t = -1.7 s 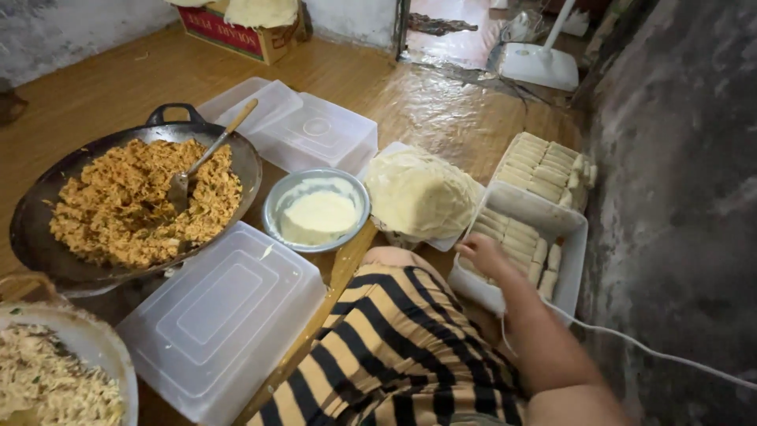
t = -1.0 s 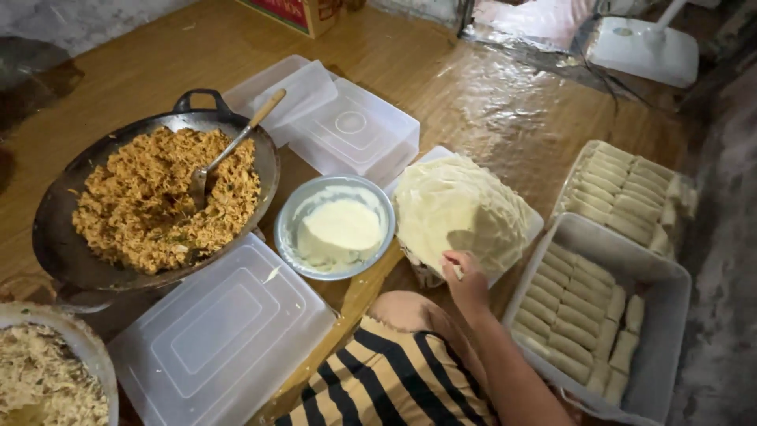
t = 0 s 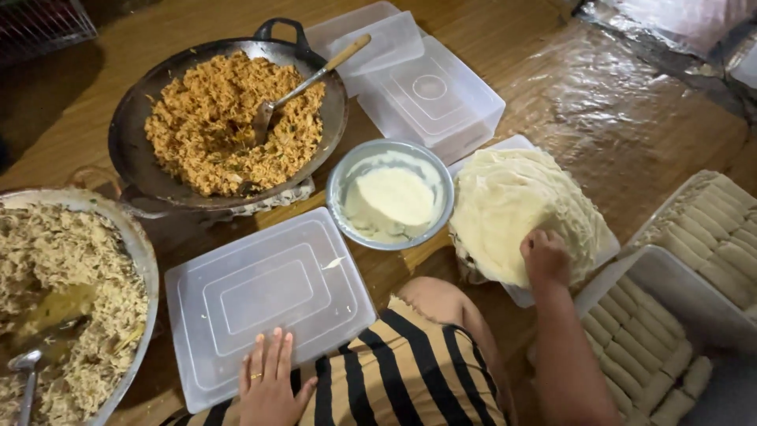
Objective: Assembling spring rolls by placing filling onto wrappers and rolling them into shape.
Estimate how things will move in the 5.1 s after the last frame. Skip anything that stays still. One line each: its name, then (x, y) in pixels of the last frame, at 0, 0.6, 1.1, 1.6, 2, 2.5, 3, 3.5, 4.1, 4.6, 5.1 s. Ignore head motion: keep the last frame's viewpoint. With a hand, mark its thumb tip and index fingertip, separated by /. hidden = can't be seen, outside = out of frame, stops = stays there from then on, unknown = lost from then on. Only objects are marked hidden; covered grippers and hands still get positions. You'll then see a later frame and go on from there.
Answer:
small torn wrapper piece: hidden (518, 236) (520, 243) (617, 217) (398, 218) (170, 309) (177, 299) stops
large spring roll wrapper: hidden hidden hidden hidden hidden hidden hidden (498, 227) (581, 234) (332, 297) outside
left hand: (316, 379)/(287, 339) (309, 376)/(283, 344) (303, 380)/(283, 341) (297, 383)/(282, 343) (285, 387)/(262, 348) (263, 409)/(246, 381) (280, 386)/(264, 365) (285, 385)/(271, 362) (286, 384)/(270, 361) (317, 393)/(283, 352) (210, 419)/(216, 412)
right hand: (529, 241)/(533, 242) (530, 228)/(527, 222) (535, 246)/(526, 234) (649, 218)/(650, 217) (420, 223)/(416, 215) (193, 330)/(180, 322) (469, 220)/(469, 201) (484, 243)/(488, 241) (645, 220)/(639, 218) (389, 274)/(378, 256) (285, 356)/(290, 353)

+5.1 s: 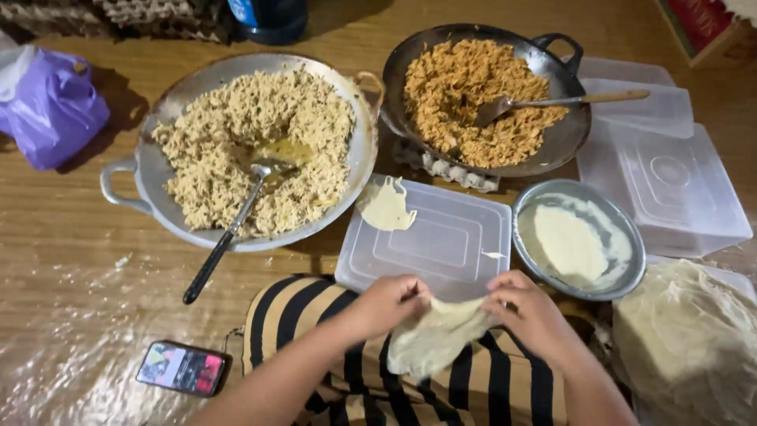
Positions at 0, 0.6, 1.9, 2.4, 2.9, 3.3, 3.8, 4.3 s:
large spring roll wrapper: (435, 335) (453, 232) (442, 211) (442, 211) (442, 211) (442, 211) (442, 211) (453, 237)
pinch of pale shredded filling: hidden hidden (338, 198) (330, 173) (336, 181) (340, 173) (378, 174) (462, 250)
left hand: (425, 301)/(426, 301) (431, 247)/(430, 250) (406, 224)/(410, 222) (377, 239)/(380, 235) (404, 222)/(406, 216) (413, 219)/(416, 210) (427, 230)/(431, 227) (438, 241)/(440, 235)
right hand: (487, 304)/(485, 305) (494, 257)/(490, 257) (340, 212)/(339, 205) (337, 177)/(332, 171) (337, 184)/(335, 182) (341, 180)/(338, 172) (389, 170)/(385, 167) (461, 261)/(457, 239)

